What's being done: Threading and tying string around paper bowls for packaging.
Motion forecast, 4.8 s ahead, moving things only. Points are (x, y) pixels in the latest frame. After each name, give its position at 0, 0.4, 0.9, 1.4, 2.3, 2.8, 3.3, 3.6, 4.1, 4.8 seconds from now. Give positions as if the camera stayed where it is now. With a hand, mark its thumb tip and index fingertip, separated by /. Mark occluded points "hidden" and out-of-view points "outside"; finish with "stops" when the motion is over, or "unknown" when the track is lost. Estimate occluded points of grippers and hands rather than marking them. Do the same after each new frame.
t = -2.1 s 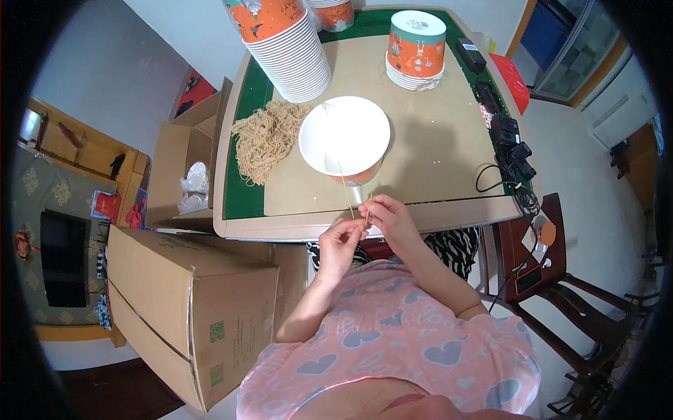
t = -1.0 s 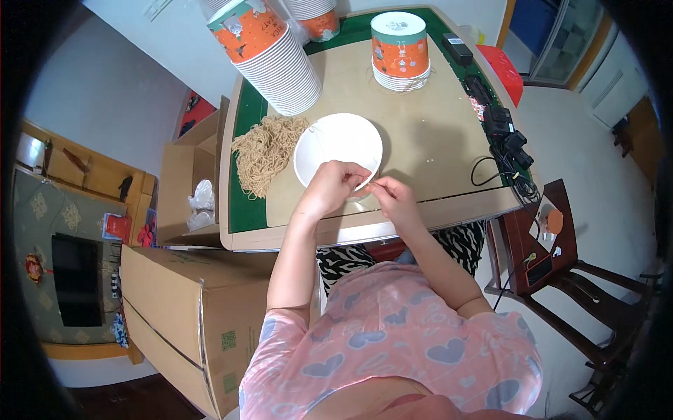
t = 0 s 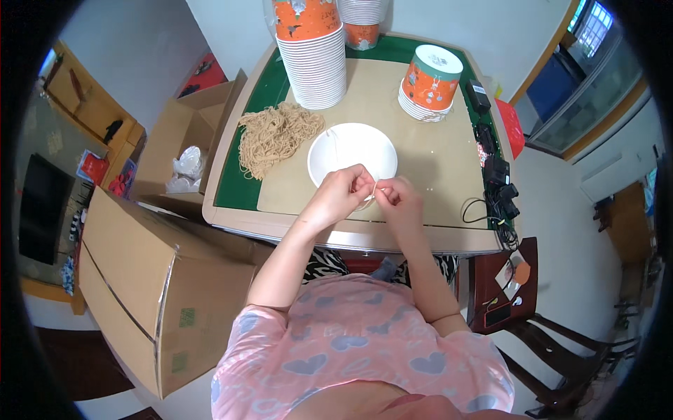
left hand: (371, 187)/(368, 188) (375, 187)/(372, 190) (384, 182)/(375, 200) (373, 187)/(376, 189) (379, 182)/(375, 195) (380, 190)/(373, 205) (375, 185)/(373, 195) (379, 196)/(366, 205) (375, 194)/(375, 196) (372, 211)/(371, 208)
right hand: (377, 191)/(378, 186) (385, 185)/(385, 181) (380, 196)/(381, 191) (377, 203)/(377, 198) (377, 207)/(376, 202) (369, 217)/(367, 210) (377, 212)/(377, 208) (375, 210)/(375, 204) (380, 205)/(382, 201) (379, 202)/(392, 188)

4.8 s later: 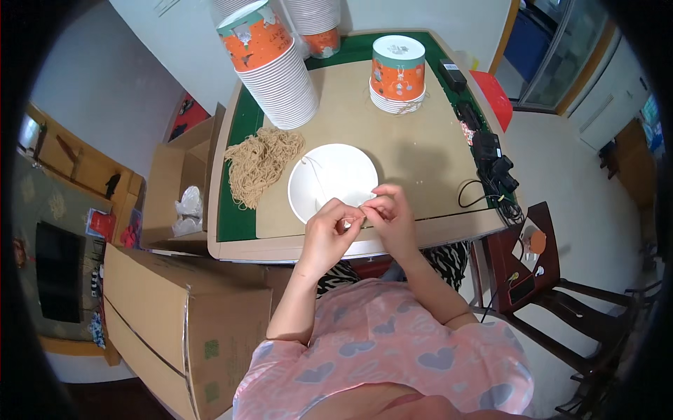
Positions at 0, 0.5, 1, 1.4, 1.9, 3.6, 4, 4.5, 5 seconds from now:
right hand: (366, 208)/(376, 192) (364, 216)/(370, 195) (365, 214)/(372, 192) (366, 215)/(372, 189) (366, 220)/(374, 190) (360, 230)/(366, 222) (369, 217)/(369, 218) (364, 222)/(360, 217) (364, 218)/(362, 217)

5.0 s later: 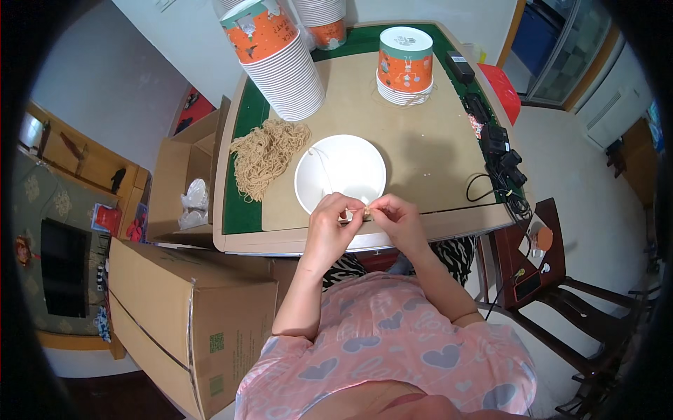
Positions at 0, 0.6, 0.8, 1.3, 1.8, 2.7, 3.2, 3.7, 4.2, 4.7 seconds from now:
right hand: (371, 211)/(369, 210) (371, 210)/(370, 209) (372, 211)/(370, 209) (371, 212)/(371, 205) (370, 211)/(372, 209) (375, 217)/(377, 216) (377, 212)/(379, 222) (375, 204)/(373, 206) (373, 212)/(370, 209) (370, 217)/(373, 214)

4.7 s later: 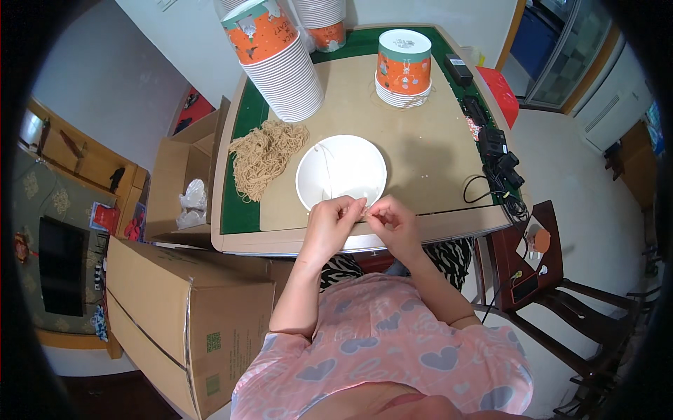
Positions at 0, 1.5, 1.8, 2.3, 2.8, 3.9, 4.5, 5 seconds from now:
left hand: (361, 205)/(359, 210) (369, 197)/(371, 201) (368, 202)/(370, 205) (366, 212)/(367, 211) stops
right hand: (368, 218)/(371, 215) (368, 217)/(375, 214) (362, 223)/(364, 222) (376, 203)/(383, 195) (375, 206)/(386, 179) (375, 211)/(372, 206) stops

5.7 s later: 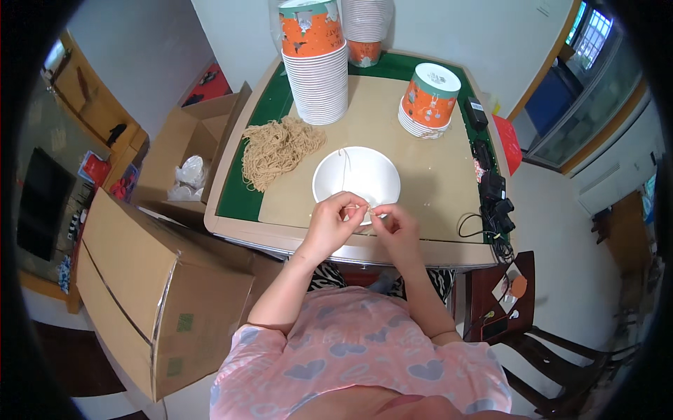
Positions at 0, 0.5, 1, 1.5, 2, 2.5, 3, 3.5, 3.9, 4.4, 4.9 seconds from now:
left hand: (362, 210)/(362, 207) (363, 214)/(366, 198) (364, 226)/(378, 211) (381, 390)/(401, 387) (370, 395)/(385, 396) (366, 220)/(375, 202) (361, 220)/(363, 210) (357, 216)/(357, 210) (356, 212)/(355, 207) (357, 211)/(357, 208) (358, 213)/(360, 204)

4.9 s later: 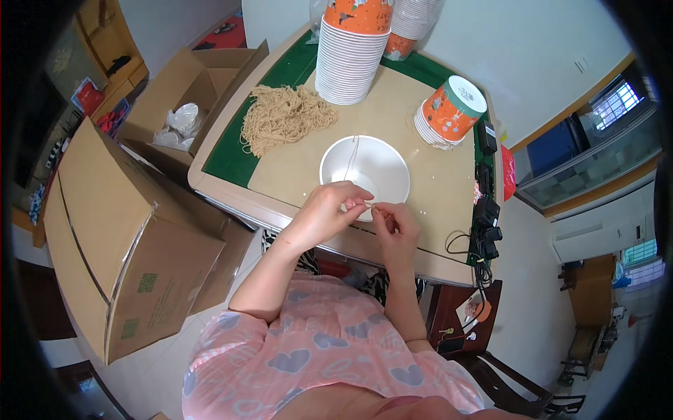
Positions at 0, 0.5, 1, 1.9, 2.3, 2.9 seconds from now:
orange paper bowl with white inside: (364, 174) (366, 174) (366, 171) (358, 177) (367, 179) (383, 181)
piece of tan twine: (369, 205) (370, 204) (381, 199) (391, 203) (404, 197) (390, 144)
left hand: (363, 205)/(367, 197) (363, 199)/(362, 196) (375, 201)/(376, 197) (394, 185)/(395, 182) (405, 180)/(407, 175) (353, 132)/(353, 131)
right hand: (375, 212)/(378, 207) (374, 213)/(376, 209) (384, 206)/(385, 202) (387, 220)/(390, 220) (410, 209)/(413, 200) (420, 152)/(421, 152)

